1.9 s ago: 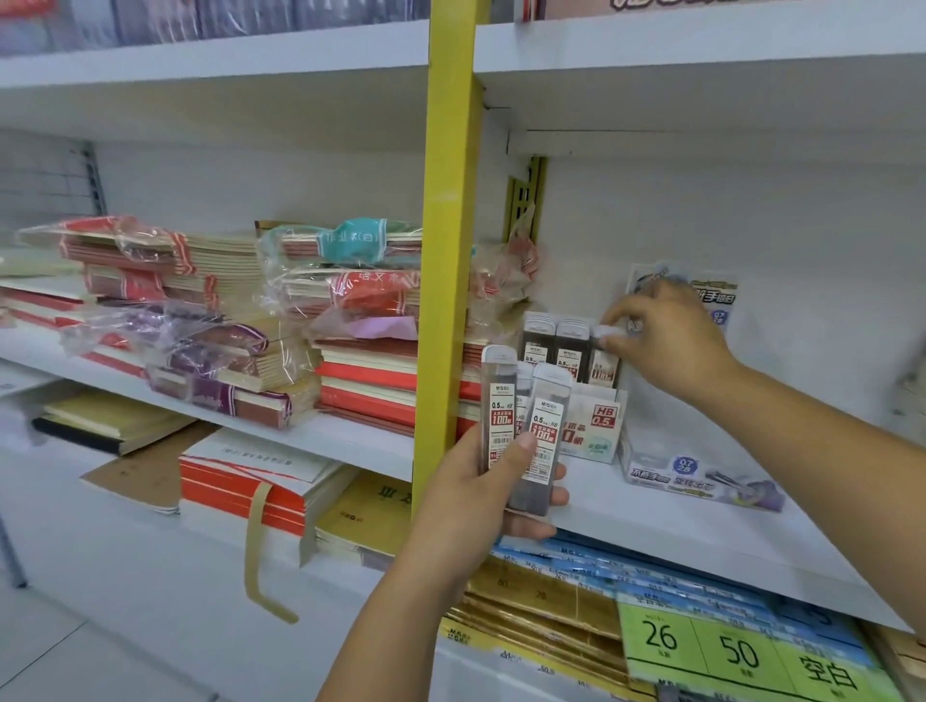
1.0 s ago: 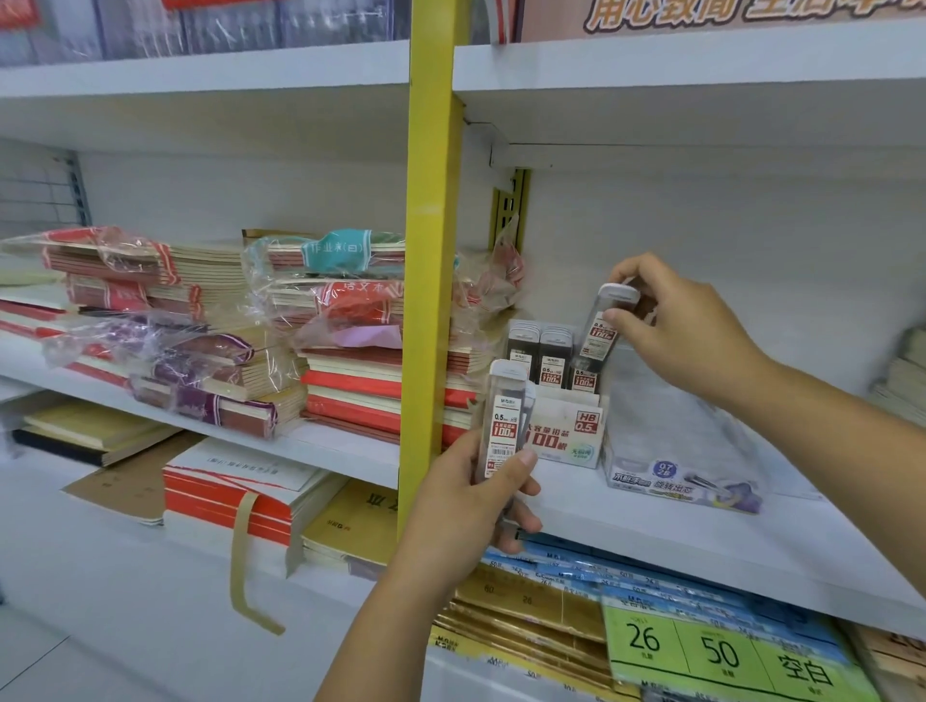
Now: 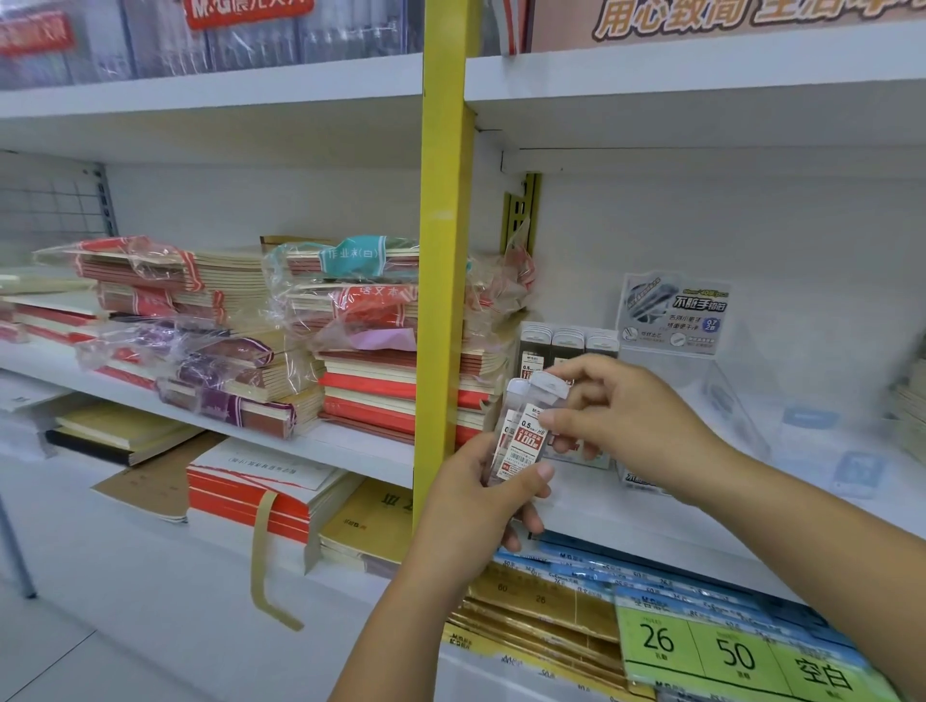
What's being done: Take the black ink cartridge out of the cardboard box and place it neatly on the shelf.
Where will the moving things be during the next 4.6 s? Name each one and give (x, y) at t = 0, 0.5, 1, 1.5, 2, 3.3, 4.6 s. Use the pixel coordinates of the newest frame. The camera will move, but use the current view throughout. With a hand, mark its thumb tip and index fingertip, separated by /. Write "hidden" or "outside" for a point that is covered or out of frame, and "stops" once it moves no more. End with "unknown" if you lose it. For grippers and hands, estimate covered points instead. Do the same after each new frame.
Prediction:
black refill case with clear cap: (527, 434) (534, 356) (530, 364) (527, 337) hidden hidden hidden
black refill case with clear cap: (506, 426) (483, 436) (477, 436) (519, 424) (529, 360) hidden hidden
left hand: (547, 460)/(540, 445) (487, 432)/(506, 434) (479, 434)/(497, 435) (517, 434)/(532, 428) (541, 512)/(534, 470) outside outside
right hand: (535, 415)/(534, 374) (540, 341)/(541, 309) (543, 342)/(536, 314) (525, 384)/(507, 360) (527, 337)/(531, 317) outside outside

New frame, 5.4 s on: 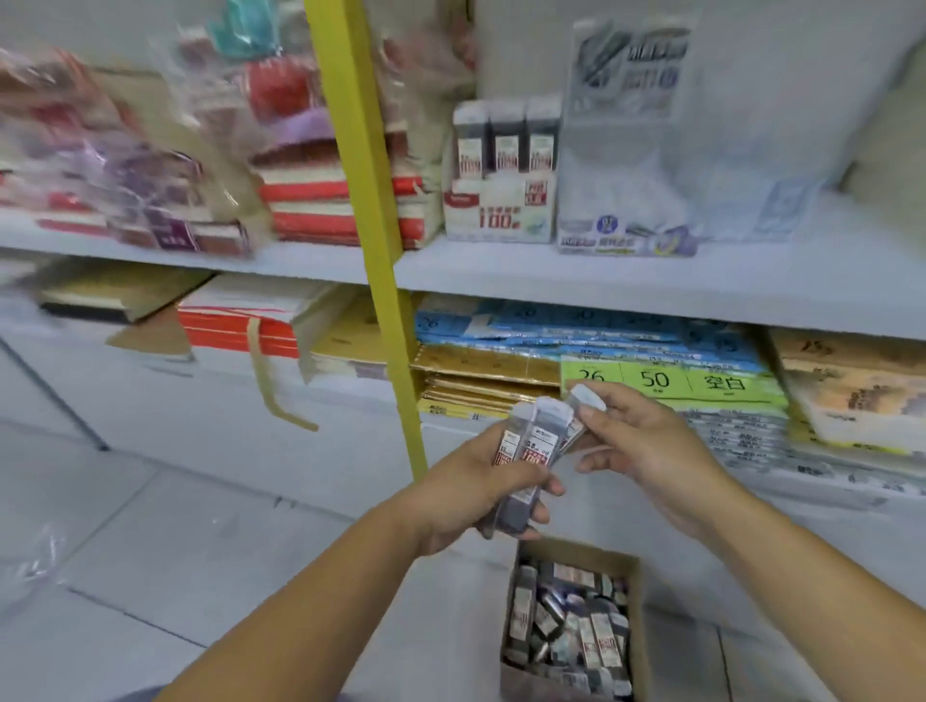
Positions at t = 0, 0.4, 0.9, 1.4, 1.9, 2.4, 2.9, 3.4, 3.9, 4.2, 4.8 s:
black refill case with clear cap: (574, 421) (525, 151) (467, 153) (439, 134) hidden hidden hidden hidden hidden hidden hidden
black refill case with clear cap: (535, 459) (450, 285) (453, 250) (464, 246) (486, 148) (481, 167) stops
black refill case with clear cap: (508, 453) (405, 278) (394, 244) (398, 237) (391, 245) (400, 238) (483, 84) (502, 157) (477, 103) (477, 103) hidden
black refill case with clear cap: hidden hidden (397, 192) (403, 183) (394, 191) (382, 225) (414, 237) (416, 227) (465, 205) (520, 81) (503, 159)
left hand: (552, 471)/(554, 437) (452, 282)/(456, 270) (436, 236)/(427, 217) (448, 233)/(438, 216) (408, 240)/(418, 237) (413, 234)/(415, 215) (421, 230)/(436, 216) (418, 227)/(427, 211) (471, 212)/(482, 196) (495, 221)/(483, 164) (502, 242)/(486, 179)
right hand: (574, 411)/(564, 389) (568, 107)/(551, 84) (470, 129)/(470, 106) (430, 198)/(424, 188) (458, 109)/(458, 90) (472, 122)/(470, 109) (505, 41)/(508, 10) (496, 145)/(504, 114) (466, 157)/(449, 145) (546, 31)/(534, 13) (498, 133)/(500, 112)

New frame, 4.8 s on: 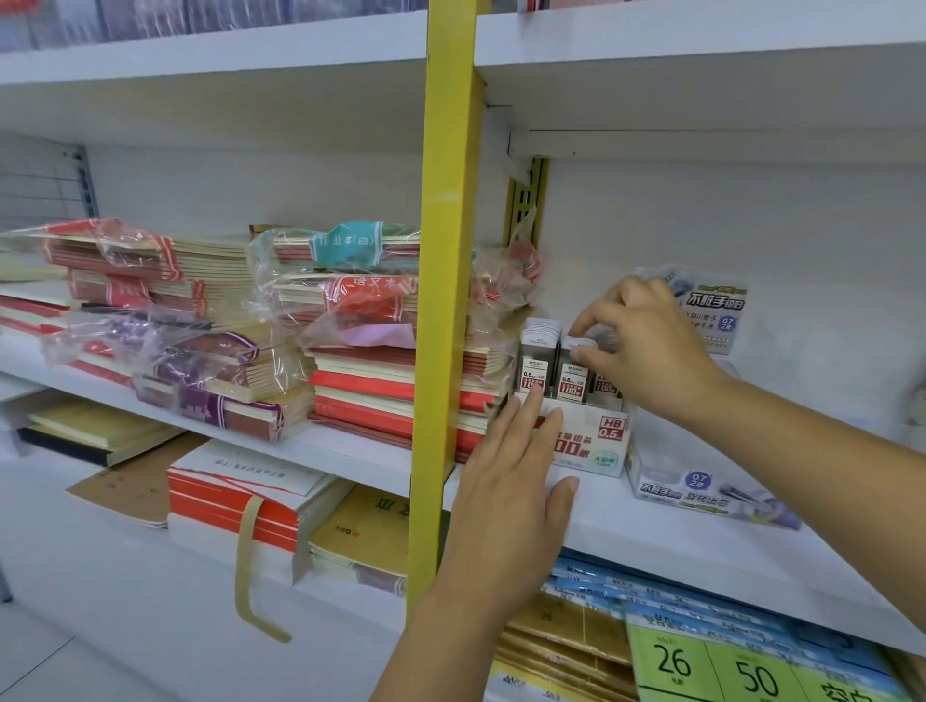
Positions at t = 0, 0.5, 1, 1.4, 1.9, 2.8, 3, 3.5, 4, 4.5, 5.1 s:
black refill case with clear cap: (573, 373) (602, 427) hidden hidden hidden hidden hidden hidden hidden hidden hidden
black refill case with clear cap: hidden hidden hidden hidden hidden hidden outside (626, 552) (639, 545) (616, 462) (579, 353)
black refill case with clear cap: hidden hidden hidden hidden hidden hidden hidden (572, 552) (503, 508) (488, 481) (497, 468)
black refill case with clear cap: hidden hidden hidden hidden hidden hidden hidden hidden (517, 440) (475, 426) (491, 409)
black refill case with clear cap: hidden hidden hidden hidden hidden hidden hidden hidden (527, 413) (486, 386) (504, 379)
black refill case with clear cap: hidden hidden hidden hidden hidden hidden outside (539, 517) (459, 477) (437, 459) (451, 443)
left hand: (574, 470)/(560, 398) (589, 701)/(592, 643) outside outside outside outside outside (648, 570)/(619, 553) (551, 497)/(535, 489) (521, 475)/(499, 457) (526, 455)/(516, 451)
right hand: (569, 347)/(571, 328) (696, 548)/(676, 538) outside outside outside outside outside (629, 532)/(634, 463) (616, 496)/(602, 468) (656, 442)/(659, 402) (582, 327)/(579, 300)

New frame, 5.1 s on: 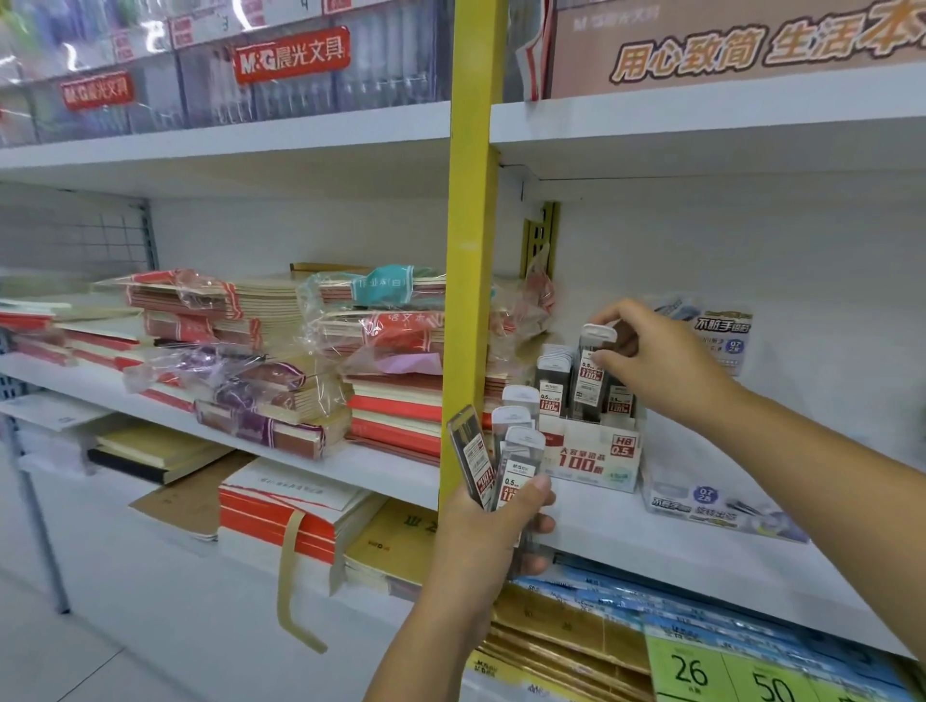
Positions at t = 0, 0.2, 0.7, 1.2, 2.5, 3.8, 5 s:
black refill case with clear cap: (590, 376) (586, 395) hidden hidden hidden hidden hidden
black refill case with clear cap: (517, 482) (516, 483) (567, 409) (589, 372) (589, 394) stops
black refill case with clear cap: (509, 428) (510, 428) (523, 481) (506, 479) (630, 424) (635, 397) hidden
black refill case with clear cap: (521, 401) (523, 402) (522, 420) (520, 425) (555, 490) (592, 497) (622, 397)
black refill case with clear cap: (475, 459) (474, 458) (479, 456) (466, 456) (508, 466) (532, 471) (541, 454)
left hand: (542, 469)/(533, 466) (544, 472)/(533, 464) (548, 472)/(544, 454) (517, 469)/(519, 461) (578, 481)/(573, 460) (606, 496)/(611, 483) (554, 474)/(557, 470)
right hand: (592, 352)/(589, 328) (589, 381)/(583, 351) (580, 379)/(570, 358) (599, 344)/(594, 322) (648, 378)/(648, 362) (608, 464)/(601, 435) (622, 375)/(620, 361)

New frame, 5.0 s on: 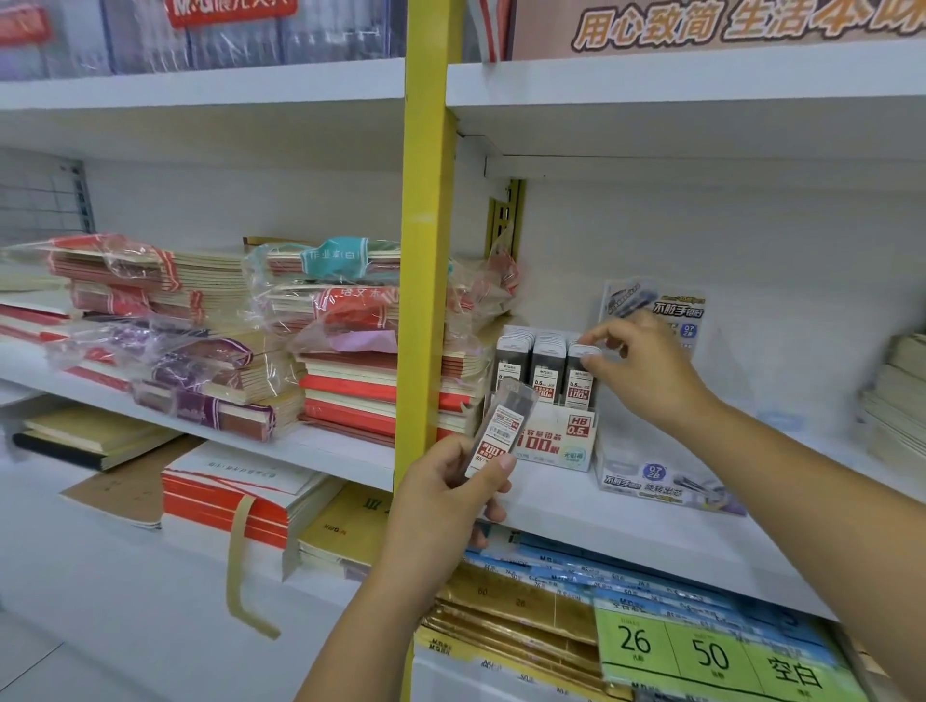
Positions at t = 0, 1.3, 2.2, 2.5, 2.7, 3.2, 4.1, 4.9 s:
black refill case with clear cap: (498, 434) (618, 328) (583, 384) stops
left hand: (508, 453)/(511, 449) (557, 453)/(548, 392) (561, 539)/(575, 493) outside outside outside outside outside
right hand: (580, 357)/(578, 343) (620, 325)/(650, 286) (654, 411)/(643, 395) outside outside outside outside outside

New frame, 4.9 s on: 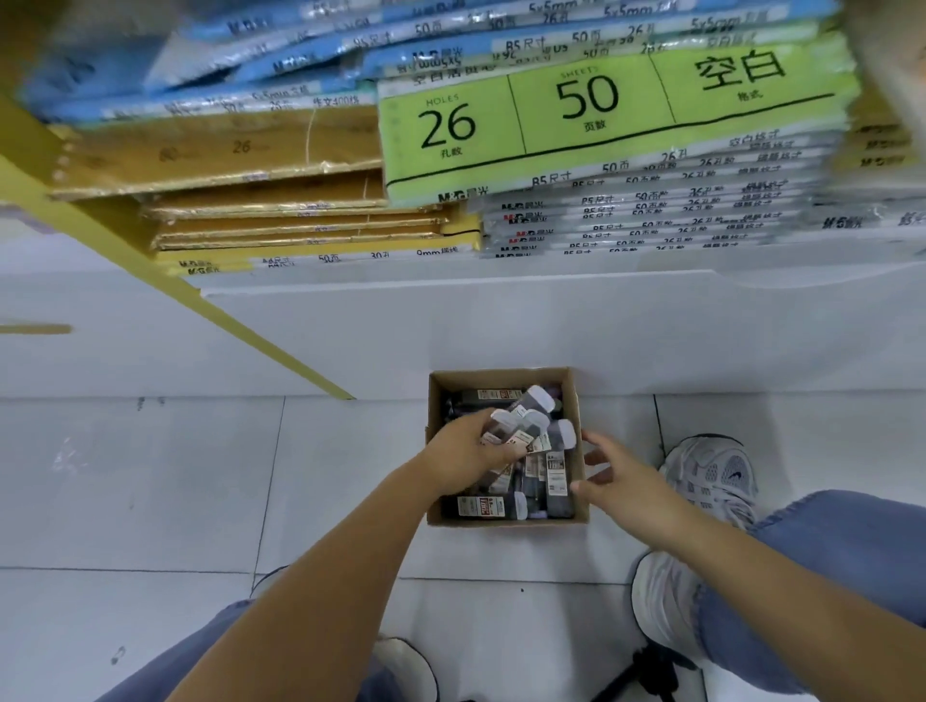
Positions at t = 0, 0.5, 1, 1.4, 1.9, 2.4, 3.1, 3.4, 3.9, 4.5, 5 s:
black refill case with clear cap: (547, 437) (466, 346) hidden hidden hidden hidden hidden hidden hidden hidden hidden
black refill case with clear cap: (521, 439) (390, 394) hidden hidden hidden hidden hidden hidden hidden hidden hidden
black refill case with clear cap: (530, 407) (399, 265) hidden hidden hidden hidden hidden hidden hidden hidden hidden
black refill case with clear cap: (495, 433) (350, 409) hidden hidden hidden hidden hidden hidden hidden hidden hidden
left hand: (524, 449)/(522, 435) (413, 381)/(411, 360) unknown
right hand: (571, 477)/(574, 429) (483, 340)/(462, 321) unknown

